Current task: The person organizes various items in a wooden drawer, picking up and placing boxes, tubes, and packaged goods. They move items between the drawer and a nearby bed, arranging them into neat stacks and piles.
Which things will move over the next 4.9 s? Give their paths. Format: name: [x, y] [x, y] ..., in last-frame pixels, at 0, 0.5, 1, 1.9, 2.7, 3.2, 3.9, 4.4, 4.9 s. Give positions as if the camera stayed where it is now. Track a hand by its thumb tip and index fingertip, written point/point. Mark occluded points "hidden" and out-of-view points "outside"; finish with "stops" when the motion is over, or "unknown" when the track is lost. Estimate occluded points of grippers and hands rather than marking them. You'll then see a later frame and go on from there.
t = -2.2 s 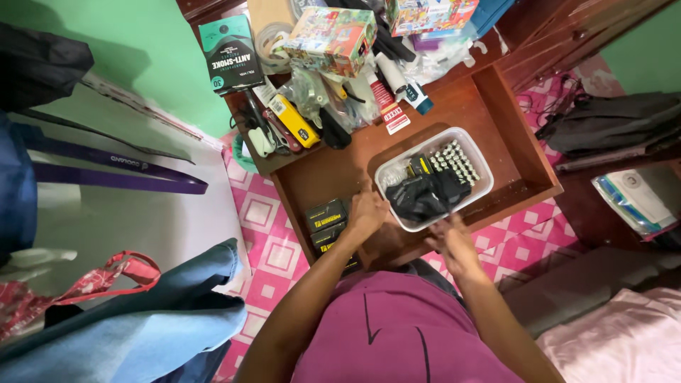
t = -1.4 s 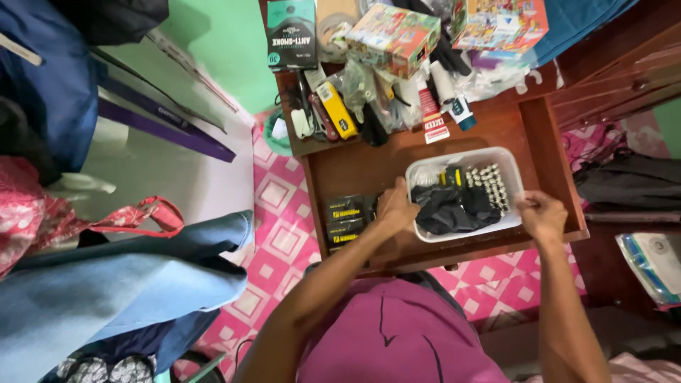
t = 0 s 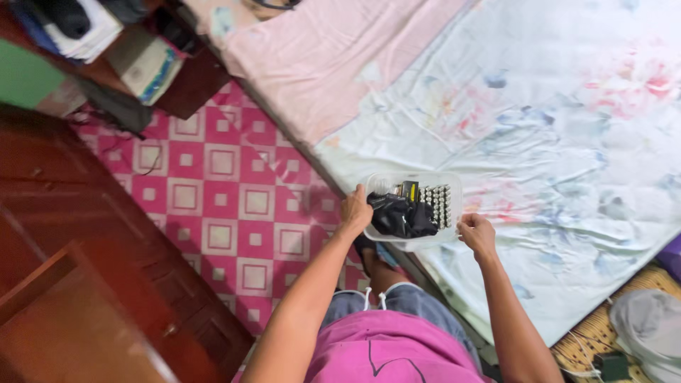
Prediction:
clear plastic tub of batteries and black items: [413, 211] [443, 198] [552, 271] stops
small black and yellow box: [223, 318] [223, 318] [223, 318] [215, 310] [193, 309] [190, 304] [180, 303] [452, 218] [583, 187]
stack of black and yellow boxes: [252, 320] [252, 320] [252, 320] [252, 320] [249, 328] [233, 331] [236, 327] [510, 235] [620, 209]
small black and yellow box: hidden hidden [225, 291] [229, 281] [232, 261] stops
left hand: [365, 201]/[361, 189] [415, 205]/[403, 178] [391, 253]/[390, 236] [259, 308]/[215, 297] [221, 291]/[196, 285] [228, 295]/[189, 280] [195, 294]/[192, 273] [439, 220]/[430, 188] [559, 205]/[561, 173]
right hand: [458, 221]/[458, 220] [481, 210]/[484, 197] [448, 227]/[453, 203] [245, 276]/[210, 281] [278, 315]/[238, 323] [271, 313]/[223, 326] [268, 334]/[242, 276] [489, 247]/[523, 202] [592, 216]/[644, 194]

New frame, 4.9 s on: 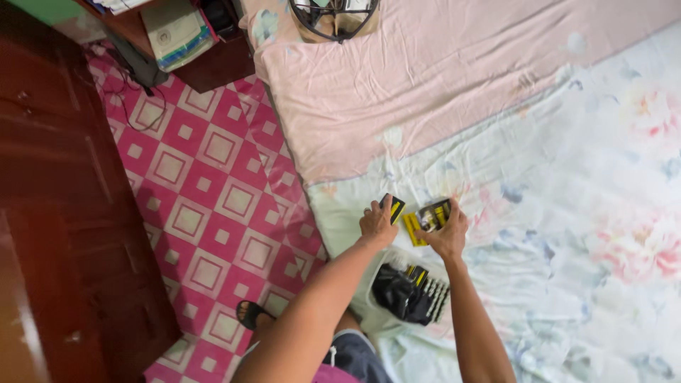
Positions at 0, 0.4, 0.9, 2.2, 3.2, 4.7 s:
small black and yellow box: [392, 209] [388, 216] [384, 221] stops
left hand: [394, 226]/[387, 195] [381, 231]/[383, 203] [267, 294]/[261, 276] outside outside outside/[263, 371]
right hand: [422, 230]/[456, 197] [410, 224]/[423, 198] [263, 244]/[245, 233] outside [5, 279]/outside [417, 305]/[411, 316]

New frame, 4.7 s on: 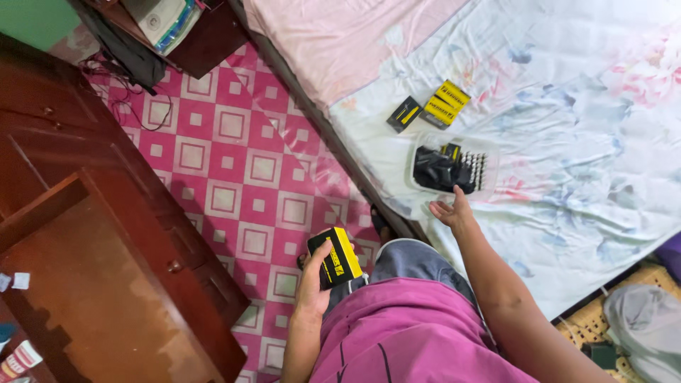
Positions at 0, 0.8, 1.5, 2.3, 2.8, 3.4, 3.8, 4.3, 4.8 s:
clear plastic tub of batteries and black items: [451, 168] [443, 186] [306, 209] [160, 304] [139, 347] outside stops
small black and yellow box: [334, 257] [334, 274] outside outside outside outside outside [222, 288] [334, 164]
left hand: [326, 243]/[338, 236] [324, 263]/[334, 253] [194, 381]/[197, 351] outside outside outside outside [219, 273]/[235, 262] [328, 160]/[335, 160]
right hand: [455, 179]/[452, 199] [444, 200]/[432, 197] [327, 231]/[322, 237] [164, 290]/[169, 292] [151, 337]/[151, 337] [134, 363]/[133, 358] [166, 295]/[148, 282] [323, 188]/[325, 158] [434, 122]/[456, 75]

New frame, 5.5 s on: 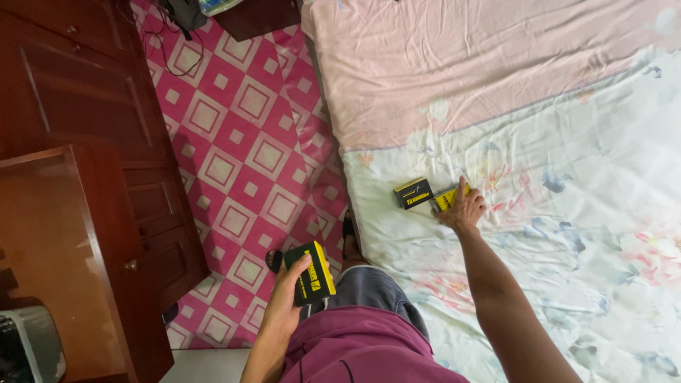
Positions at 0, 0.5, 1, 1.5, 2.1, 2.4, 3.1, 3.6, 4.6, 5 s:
stack of black and yellow boxes: [450, 199] [412, 244] [226, 270] [56, 336] [22, 265] [14, 277] hidden hidden hidden hidden
small black and yellow box: [309, 273] [259, 293] outside outside outside outside [3, 354] [11, 292] outside outside
left hand: [306, 257]/[310, 251] [274, 266]/[280, 255] [121, 362]/[131, 343] outside outside/[55, 371] [26, 353]/[48, 340] [36, 333]/[59, 322] [56, 264]/[68, 272] [94, 275]/[99, 267] [114, 299]/[115, 288]
right hand: [433, 213]/[463, 176] [396, 253]/[432, 226] [219, 295]/[211, 231] [57, 357]/[13, 302] [46, 278]/outside [40, 291]/outside [54, 266]/[28, 254] [75, 278]/[55, 257] [35, 227]/[5, 224] [73, 266]/[57, 256]

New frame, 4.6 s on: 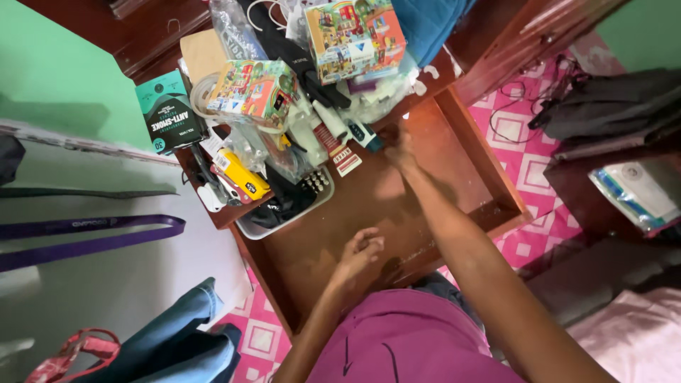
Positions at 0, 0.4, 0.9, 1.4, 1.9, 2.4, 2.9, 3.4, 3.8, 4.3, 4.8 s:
small black and yellow box: outside outside outside outside outside outside [454, 203] [407, 129] [403, 127] hidden hidden
small black and yellow box: [387, 136] [384, 138] [379, 140] [375, 141] [375, 141] [375, 141] hidden hidden hidden hidden hidden
small white paper scrap: [403, 118] [403, 118] [403, 118] [403, 118] [403, 118] [403, 118] [403, 118] hidden hidden hidden [357, 177]
left hand: [378, 245]/[376, 232] [360, 269]/[361, 254] [405, 341]/[409, 307] outside outside outside [441, 267]/[440, 245] [408, 243]/[403, 228] [424, 215]/[415, 201] [429, 207]/[419, 195] [402, 231]/[392, 220]
right hand: [383, 144]/[381, 121] [386, 228]/[391, 210] [432, 339]/[446, 324] outside outside outside [466, 227]/[469, 208] [409, 136]/[414, 133] [394, 122]/[405, 113] [409, 118]/[408, 116] [355, 173]/[353, 170]

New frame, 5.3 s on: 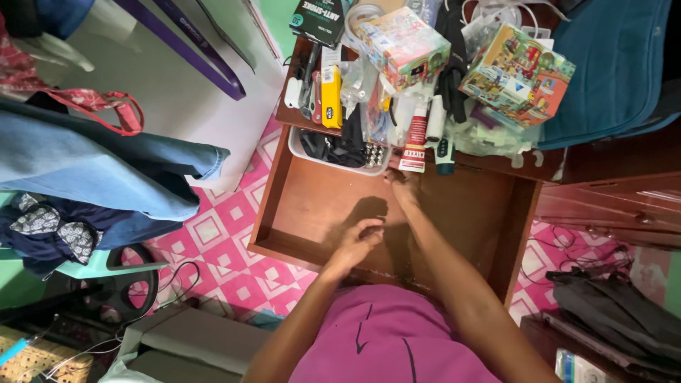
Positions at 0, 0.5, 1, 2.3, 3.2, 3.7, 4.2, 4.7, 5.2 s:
colorful illustrated box: [517, 76] [517, 76] [517, 76] [451, 231] [491, 202] [492, 202] [427, 221] [317, 180] [312, 179]
left hand: [381, 236]/[382, 224] [368, 235]/[370, 223] [410, 173]/[408, 158] [417, 238]/[410, 219] [428, 230]/[428, 217] [462, 215]/[460, 192] [398, 234]/[383, 216] [332, 207]/[323, 197] [336, 218]/[340, 212]
right hand: [387, 168]/[390, 158] [390, 189]/[395, 184] [503, 146]/[517, 136] [465, 253]/[457, 250] [479, 220]/[476, 218] [480, 221]/[475, 217] [435, 247]/[434, 247] [338, 193]/[340, 187] [399, 128]/[413, 104]

